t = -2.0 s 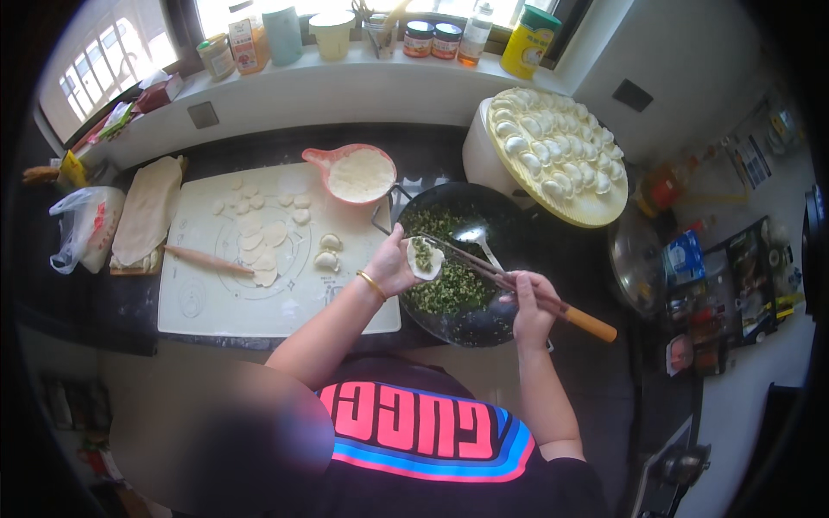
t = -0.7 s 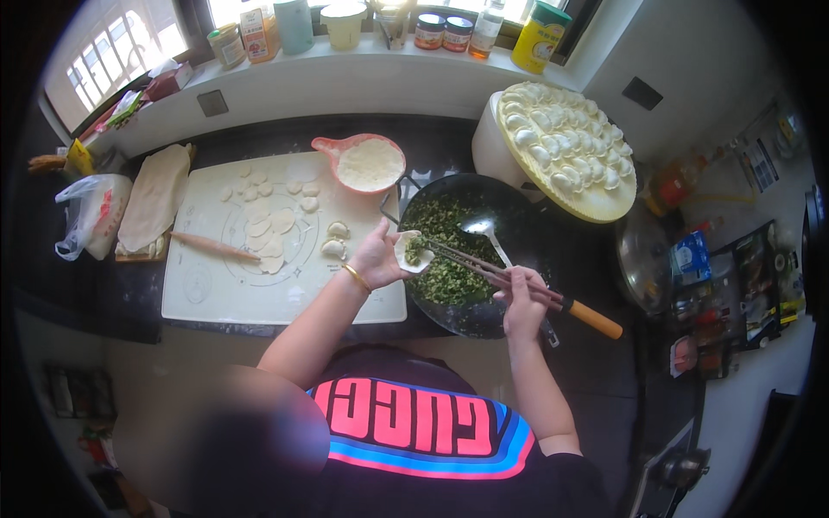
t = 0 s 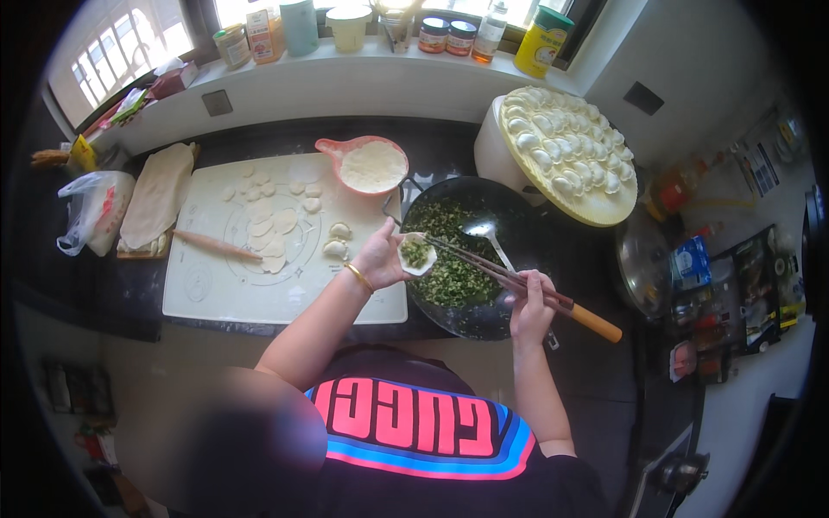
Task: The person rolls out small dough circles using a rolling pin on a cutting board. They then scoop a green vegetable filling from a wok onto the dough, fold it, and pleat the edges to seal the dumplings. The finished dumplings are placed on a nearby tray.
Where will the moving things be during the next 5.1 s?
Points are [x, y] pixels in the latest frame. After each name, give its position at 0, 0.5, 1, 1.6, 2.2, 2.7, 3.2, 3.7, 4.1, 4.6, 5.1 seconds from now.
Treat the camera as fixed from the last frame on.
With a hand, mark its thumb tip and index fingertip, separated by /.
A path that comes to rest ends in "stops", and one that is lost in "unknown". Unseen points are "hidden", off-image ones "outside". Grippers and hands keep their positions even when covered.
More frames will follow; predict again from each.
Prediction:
pair of brown chopsticks: [492, 269] [487, 271] [493, 269] [510, 278] [458, 310] stops
dumpling wrapper with green filling: [416, 254] [417, 261] [412, 255] [407, 251] [430, 256] [434, 252] [439, 256] [446, 264] [449, 261] [448, 261] [451, 268]
left hand: [390, 216]/[427, 234] [392, 219]/[430, 242] [389, 216]/[426, 238] [383, 214]/[419, 233] [404, 216]/[443, 239] [409, 213]/[449, 233] [415, 215]/[453, 236] [422, 223]/[461, 245] [447, 249]/[464, 251] [443, 238]/[466, 251] [454, 245]/[472, 250]
right hand: [534, 273]/[523, 274] [520, 264]/[511, 265] [529, 261]/[519, 264] [531, 271]/[523, 272] [462, 273]/[461, 260] [468, 266]/[464, 239] [474, 269]/[472, 237] [459, 281]/[461, 264] [459, 276]/[461, 269] [462, 264]/[466, 257] [465, 268]/[468, 263]

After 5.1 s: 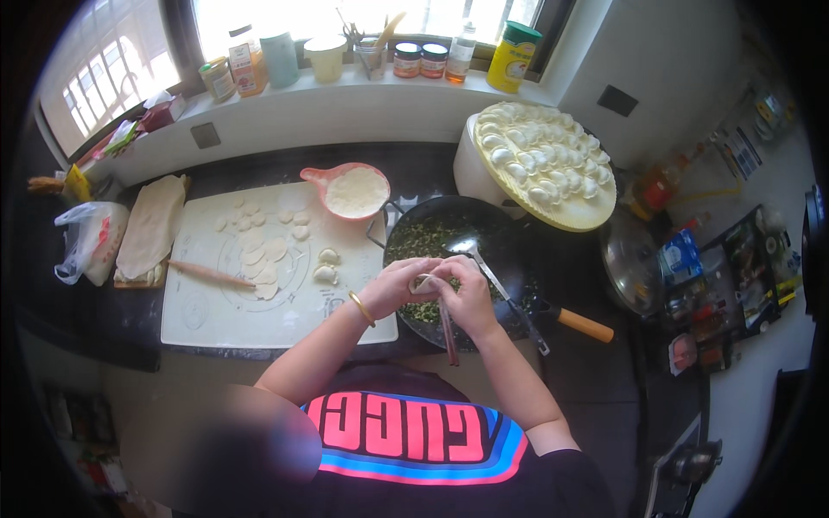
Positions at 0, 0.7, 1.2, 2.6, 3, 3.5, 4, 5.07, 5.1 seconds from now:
dumpling wrapper with green filling: [424, 281] [434, 276] [438, 280] [375, 277] [402, 269] [376, 253] [381, 242] [306, 247] [297, 249]
left hand: [424, 260]/[442, 264] [432, 280]/[436, 265] [433, 284]/[438, 269] [371, 284]/[376, 268] [395, 272]/[404, 259] [367, 254]/[383, 244] [374, 244]/[388, 234] [291, 249]/[311, 238] [282, 251]/[301, 239]
right hand: [436, 281]/[438, 275] [465, 275]/[460, 262] [457, 291]/[462, 272] [399, 279]/[397, 261] [418, 277]/[420, 270] [401, 266]/[404, 261] [432, 257]/[431, 252] [327, 260]/[331, 252] [317, 261]/[321, 254]

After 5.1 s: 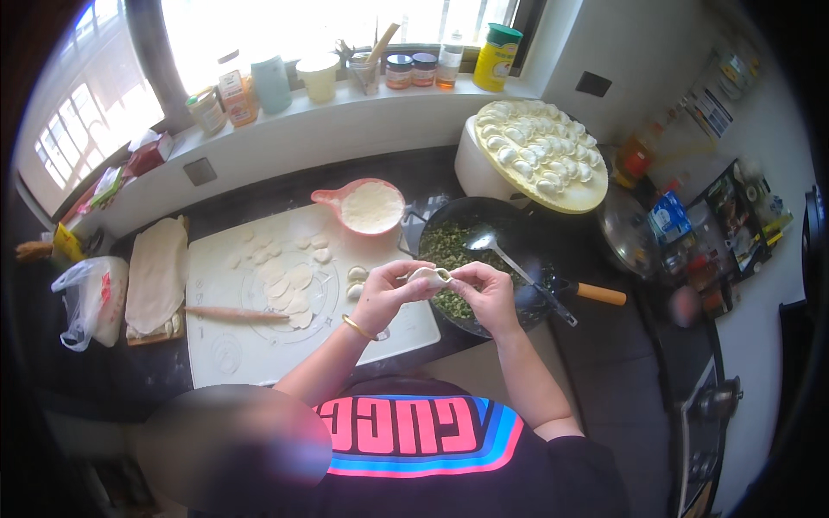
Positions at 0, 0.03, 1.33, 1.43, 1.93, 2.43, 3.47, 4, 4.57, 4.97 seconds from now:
dumpling wrapper with green filling: [430, 276] [422, 279] [255, 342] [252, 345] [242, 360] [248, 364] [276, 343] [285, 338] [298, 348] [291, 331]
left hand: [426, 281]/[432, 267] [417, 285]/[424, 270] [255, 352]/[259, 333] [255, 353]/[257, 334] [252, 368]/[250, 345] [263, 372]/[249, 343] [286, 357]/[273, 325] [297, 350]/[286, 316] [313, 361]/[298, 318] [295, 341]/[280, 306]
right hand: [450, 284]/[451, 276] [442, 287]/[443, 279] [266, 340]/[265, 336] [264, 342]/[261, 338] [250, 355]/[246, 350] [259, 361]/[254, 355] [282, 343]/[281, 338] [287, 339]/[286, 335] [300, 355]/[294, 347] [561, 214]/[547, 210]

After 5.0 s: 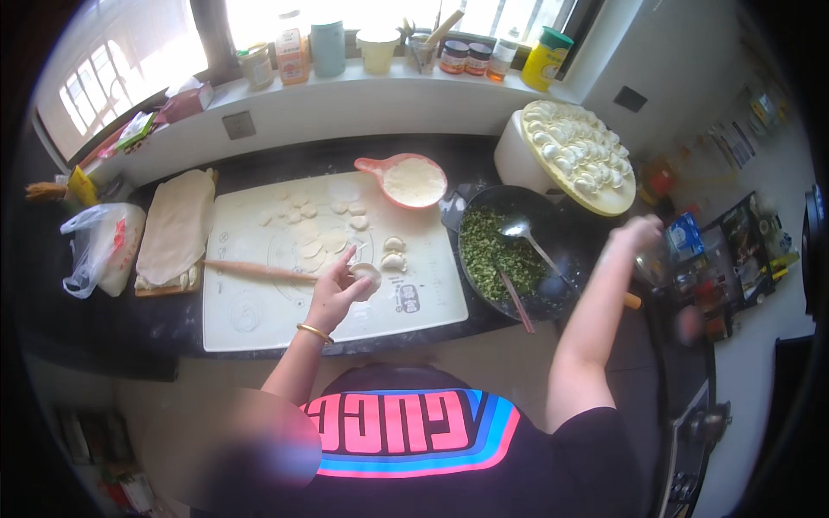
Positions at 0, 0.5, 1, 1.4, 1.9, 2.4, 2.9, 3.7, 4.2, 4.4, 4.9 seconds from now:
dumpling wrapper with green filling: [364, 273] [371, 271] [345, 292] [333, 308] [335, 303] [347, 302] [343, 310] [345, 304] [353, 301] [355, 301] [351, 296]
left hand: [369, 282]/[353, 247] [372, 286]/[361, 241] [354, 302]/[343, 257] [341, 314]/[325, 273] [341, 315]/[326, 275] [352, 314]/[341, 279] [352, 315]/[341, 282] [352, 313]/[344, 283] [359, 312]/[350, 281] [363, 309]/[353, 278] [358, 305]/[351, 277]
right hand: [623, 190]/[612, 185] [380, 262]/[378, 252] [346, 290]/[348, 286] [333, 299]/[334, 295] [339, 300]/[339, 295] [350, 299]/[352, 295] [341, 301]/[342, 295] [348, 301]/[350, 298] [358, 296]/[361, 292] stops

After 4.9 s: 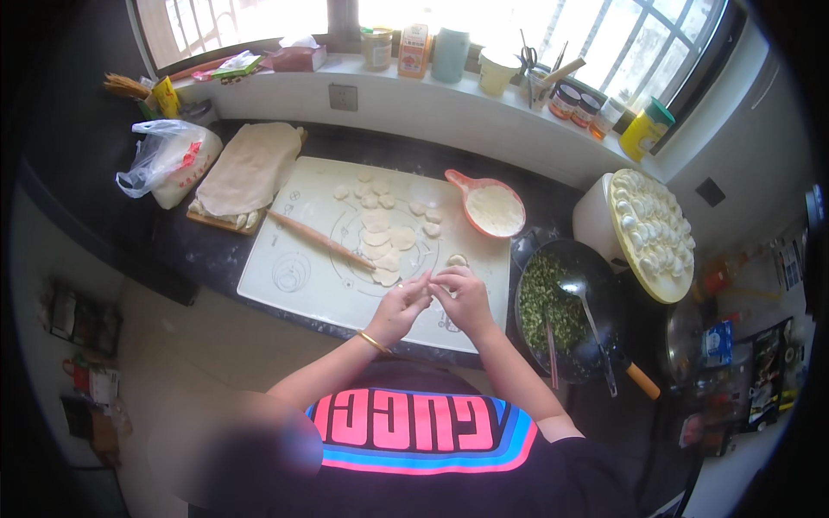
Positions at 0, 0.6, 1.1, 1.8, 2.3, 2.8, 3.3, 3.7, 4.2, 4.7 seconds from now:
dumpling wrapper with green filling: [426, 289] [426, 293] [373, 290] [405, 294] [476, 305] [479, 330] [416, 307] [337, 272] [337, 264] [338, 261]
left hand: [430, 299]/[432, 271] [430, 294]/[435, 274] [379, 272]/[380, 264] [421, 299]/[419, 282] [538, 323]/[538, 299] [520, 348]/[526, 318] [428, 306]/[433, 285] [350, 270]/[351, 257] [333, 250]/[333, 238] [340, 243]/[341, 228]
right hand: [435, 287]/[438, 286] [446, 275]/[449, 275] [422, 175]/[418, 173] [430, 295]/[428, 289] [541, 314]/[537, 313] [524, 337]/[529, 319] [434, 311]/[445, 284] [389, 267]/[395, 255] [435, 260]/[441, 252] [420, 197]/[425, 190]

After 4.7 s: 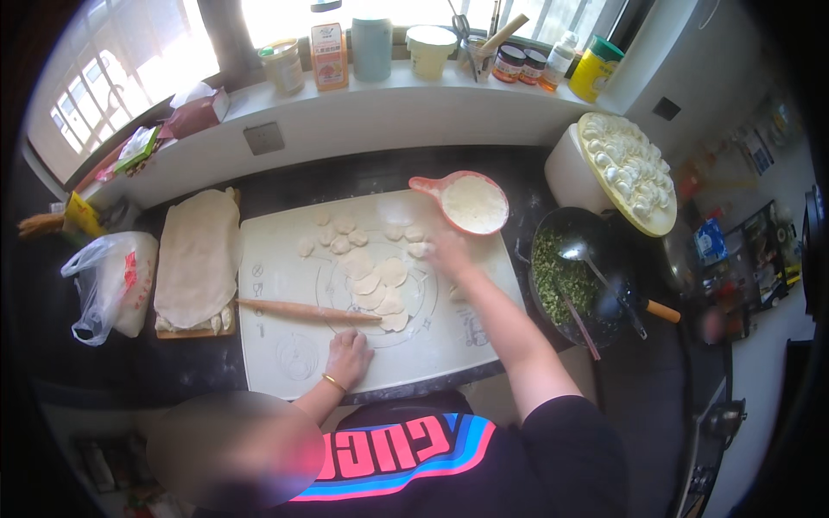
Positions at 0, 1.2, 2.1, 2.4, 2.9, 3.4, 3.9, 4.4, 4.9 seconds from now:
pair of brown chopsticks: [583, 329] [583, 329] [583, 329] [583, 329] [583, 329] [583, 329] [593, 304] [620, 306] [595, 312]
dumpling wrapper with green filling: [350, 337] [413, 306] [425, 349] [414, 352] [420, 261] stops
small white dumpling: [420, 250] [450, 253] stops
flat round dough wrapper: [358, 264] [358, 264] [358, 264] [358, 264] [355, 267] [371, 261] [415, 299] [451, 303] [469, 308]
left hand: [371, 354]/[364, 339] [438, 329]/[442, 315] [412, 366]/[409, 362] [395, 363]/[391, 361] [349, 274]/[327, 263] [394, 275]/[383, 271] [463, 304]/[466, 290] [521, 298]/[532, 290] [551, 302]/[558, 298]
right hand: [429, 257]/[430, 245] [704, 147]/[719, 134] [414, 363]/[416, 361] [398, 362]/[400, 361] [420, 342]/[421, 331] [610, 339]/[605, 313] [618, 307]/[613, 306] [659, 302]/[655, 301] [638, 310]/[635, 306]

